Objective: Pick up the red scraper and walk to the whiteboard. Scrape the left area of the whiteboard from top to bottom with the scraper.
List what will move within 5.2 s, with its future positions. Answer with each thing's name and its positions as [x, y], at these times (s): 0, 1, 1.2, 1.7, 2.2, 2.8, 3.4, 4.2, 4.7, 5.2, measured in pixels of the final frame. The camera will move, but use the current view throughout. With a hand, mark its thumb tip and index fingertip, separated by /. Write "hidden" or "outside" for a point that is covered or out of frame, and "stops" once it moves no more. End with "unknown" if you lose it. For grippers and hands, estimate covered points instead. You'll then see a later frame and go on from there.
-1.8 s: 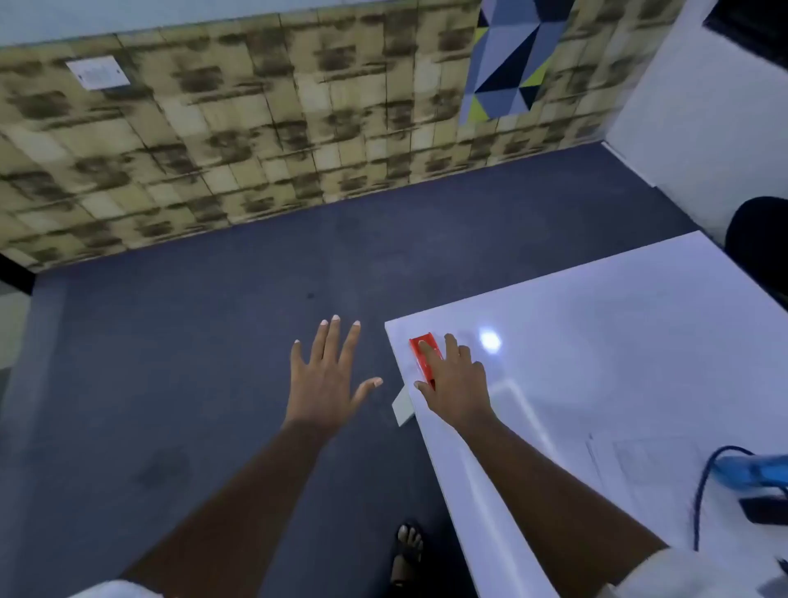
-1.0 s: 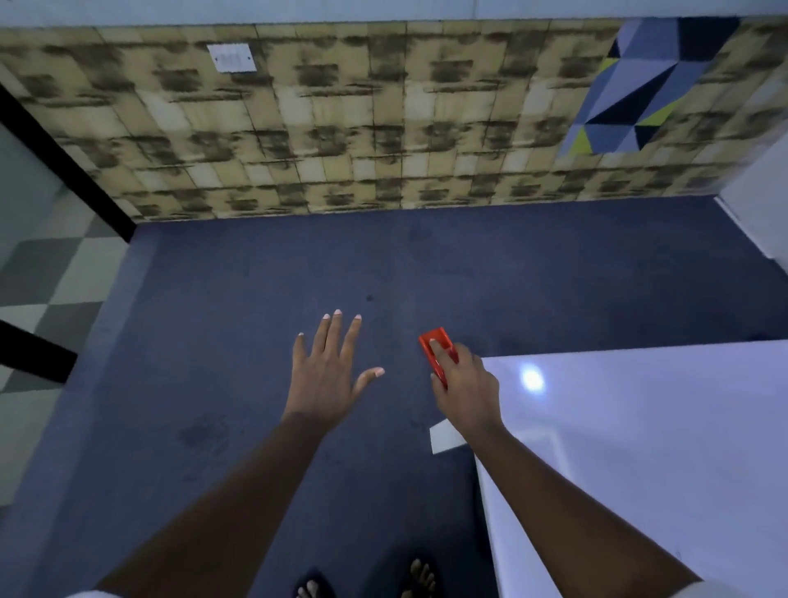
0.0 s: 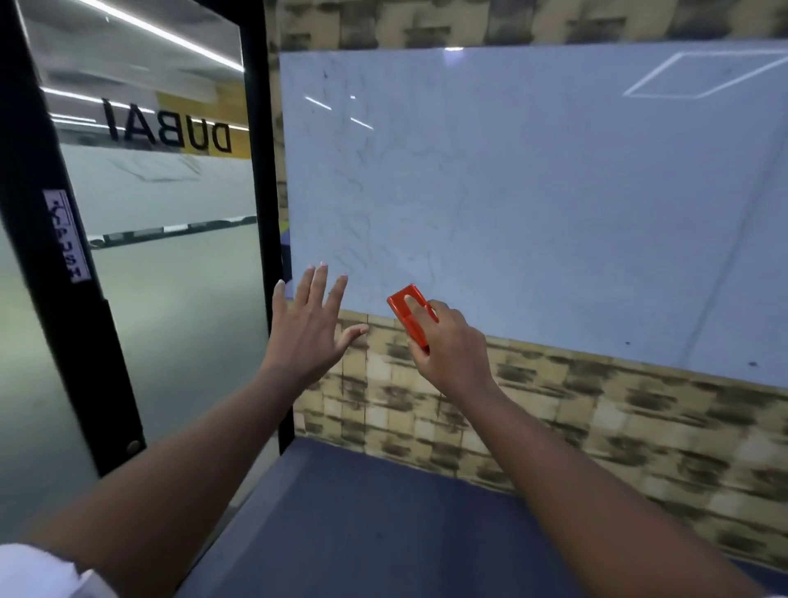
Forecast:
red scraper (whiteboard eraser): [415, 316] [324, 180] [304, 176] [292, 158] [300, 127] [300, 99] [290, 78] [285, 86] [309, 77] [296, 108]
left hand: [364, 320]/[337, 276] [293, 192]/[272, 168] [276, 185]/[259, 164] [259, 169]/[253, 155] [272, 142]/[268, 128] [279, 116]/[278, 101] stops
right hand: [416, 345]/[420, 300] [326, 198]/[326, 168] [308, 193]/[305, 164] [297, 171]/[292, 147] [304, 139]/[303, 117] [303, 110]/[305, 90] [292, 85]/[292, 71] [285, 93]/[286, 79] [307, 83]/[311, 71] [298, 112]/[297, 100]

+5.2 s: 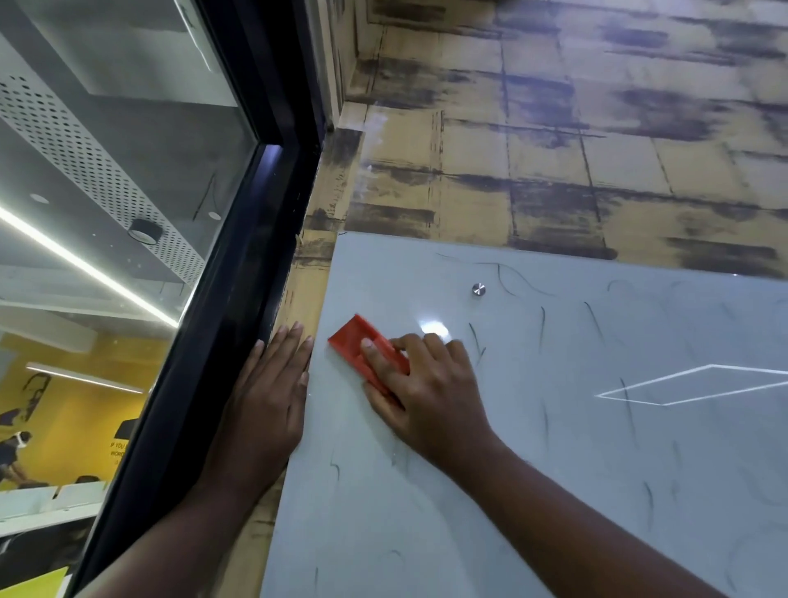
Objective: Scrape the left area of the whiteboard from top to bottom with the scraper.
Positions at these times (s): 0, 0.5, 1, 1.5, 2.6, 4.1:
red scraper (whiteboard eraser): [373, 356] [379, 374] [462, 349] [353, 486] [457, 459] outside
left hand: [301, 375]/[305, 335] [289, 395]/[299, 356] [285, 408]/[295, 370] [286, 416]/[293, 375] [283, 465]/[286, 416] [256, 573]/[263, 511]
right hand: [378, 373]/[381, 336] [374, 407]/[386, 363] [458, 367]/[466, 333] [356, 510]/[355, 458] [457, 477]/[464, 432] outside

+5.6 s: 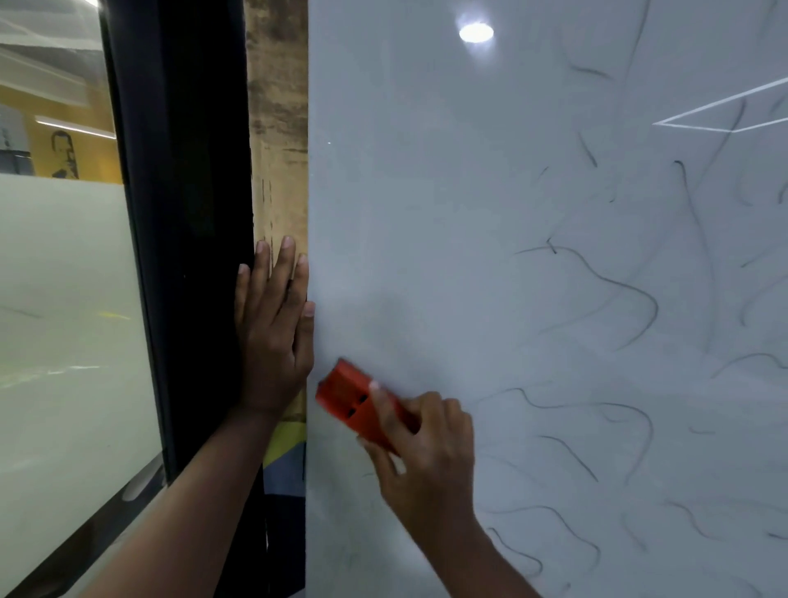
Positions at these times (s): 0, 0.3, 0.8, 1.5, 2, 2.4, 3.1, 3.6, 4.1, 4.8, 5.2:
red scraper (whiteboard eraser): [368, 408] [371, 426] [414, 417] [452, 443] [339, 523] [377, 467] [354, 561] [361, 565] outside outside [421, 560]
left hand: [299, 298]/[294, 253] [300, 302]/[294, 257] [300, 329]/[292, 286] [302, 367]/[292, 323] [300, 374]/[294, 332] [301, 398]/[295, 355] [300, 403]/[293, 358] [304, 426]/[289, 383] [311, 439]/[292, 393] [319, 494]/[296, 451] [319, 494]/[287, 456]
right hand: [367, 436]/[380, 383] [381, 442]/[394, 393] [402, 439]/[437, 395] [438, 466]/[475, 426] [345, 541]/[345, 495] [374, 493]/[398, 441] [365, 573]/[370, 516] [369, 577]/[370, 532] outside/[379, 569] outside/[389, 583] [418, 585]/[435, 541]

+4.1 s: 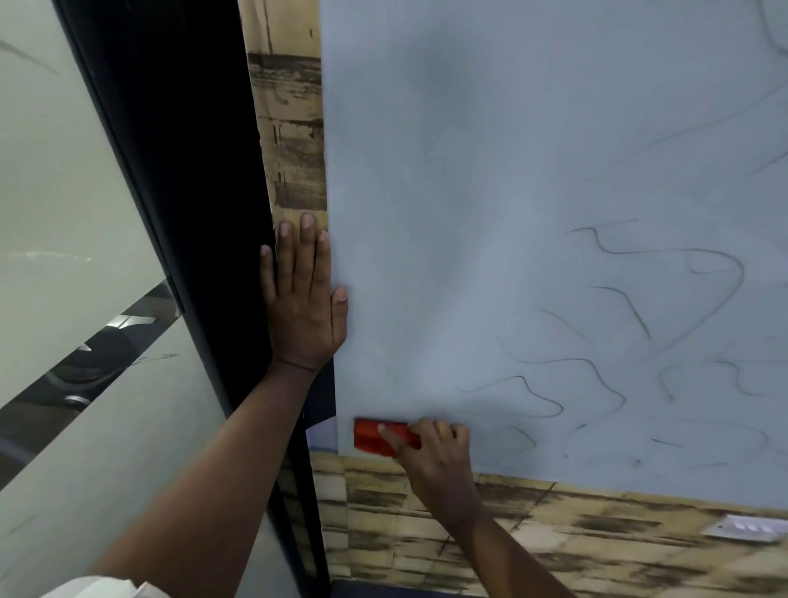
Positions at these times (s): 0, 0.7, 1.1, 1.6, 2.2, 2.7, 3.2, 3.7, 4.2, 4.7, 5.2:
red scraper (whiteboard eraser): [390, 439] [393, 455] [446, 399] [437, 423] [533, 460] [447, 469] [507, 419] [552, 472] [559, 452] [512, 399] [600, 338]
left hand: [336, 283]/[311, 230] [346, 338]/[320, 295] [347, 338]/[311, 300] [386, 362]/[388, 331] [443, 394]/[424, 328] [448, 402]/[424, 329] [448, 401]/[422, 329] [447, 400]/[423, 330] [448, 400]/[422, 329] [435, 389]/[424, 335] [446, 276]/[441, 223]
right hand: [411, 434]/[404, 404] [428, 436]/[413, 415] [442, 417]/[461, 383] [448, 432]/[457, 402] [518, 459]/[528, 472] [441, 467]/[439, 471] [478, 439]/[516, 419] [556, 465]/[545, 474] [558, 442]/[567, 449] [501, 416]/[539, 381] [548, 360]/[599, 333]

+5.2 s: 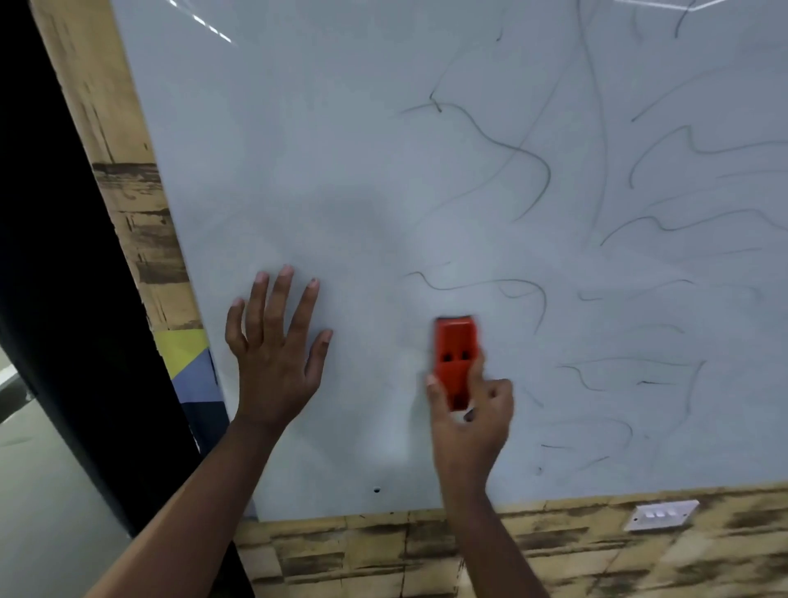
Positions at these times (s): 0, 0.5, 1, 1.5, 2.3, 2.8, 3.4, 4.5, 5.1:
red scraper (whiteboard eraser): [457, 363] [430, 352] [503, 322] [396, 334] [383, 361] [526, 174] [397, 258] [552, 45] [434, 29]
left hand: [317, 326]/[299, 282] [316, 330]/[301, 286] [318, 330]/[303, 287] [317, 331]/[301, 288] [318, 332]/[302, 286] [294, 158]/[257, 82] [297, 161]/[260, 78] [278, 161]/[263, 78] outside
right hand: [418, 388]/[457, 358] [418, 369]/[457, 333] [463, 340]/[508, 314] [384, 357]/[412, 300] [379, 386]/[388, 334] [505, 197]/[562, 138] [397, 276]/[418, 208] [523, 47]/outside [417, 71]/outside

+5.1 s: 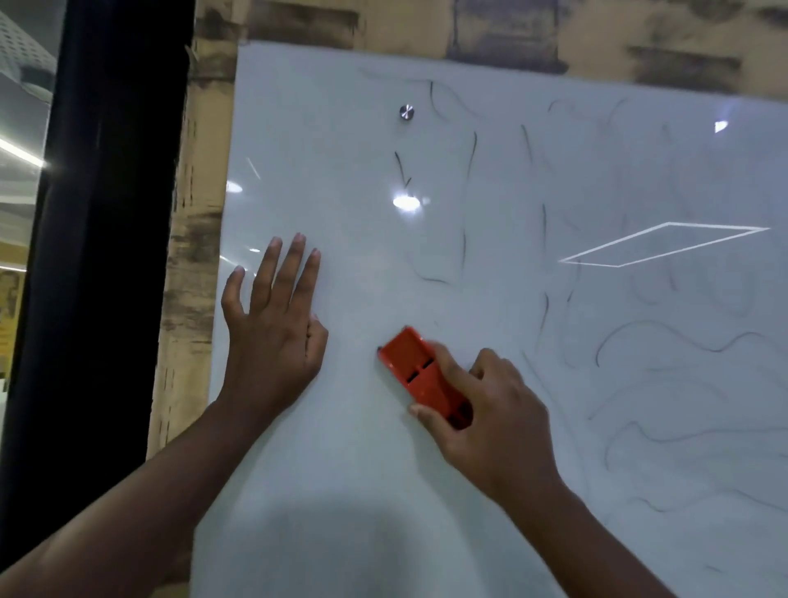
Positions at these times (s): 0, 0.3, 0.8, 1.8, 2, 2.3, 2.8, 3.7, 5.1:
red scraper (whiteboard eraser): [426, 379] [541, 314] [402, 314] [403, 158] [400, 156] [476, 166] [437, 82] [540, 74] [523, 194]
left hand: [304, 315]/[303, 251] [302, 306]/[302, 243] [305, 306]/[304, 243] [302, 200]/[295, 142] [301, 201]/[296, 142] [303, 198]/[297, 143] [379, 170]/[364, 123] [375, 172]/[365, 120] [445, 222]/[434, 170]
right hand: [416, 408]/[435, 342] [519, 314]/[563, 273] [392, 334]/[421, 277] [394, 170]/[426, 126] [391, 170]/[423, 122] [461, 175]/[494, 132] [437, 96]/[456, 42] [542, 92]/[565, 47] [518, 218]/[540, 164]

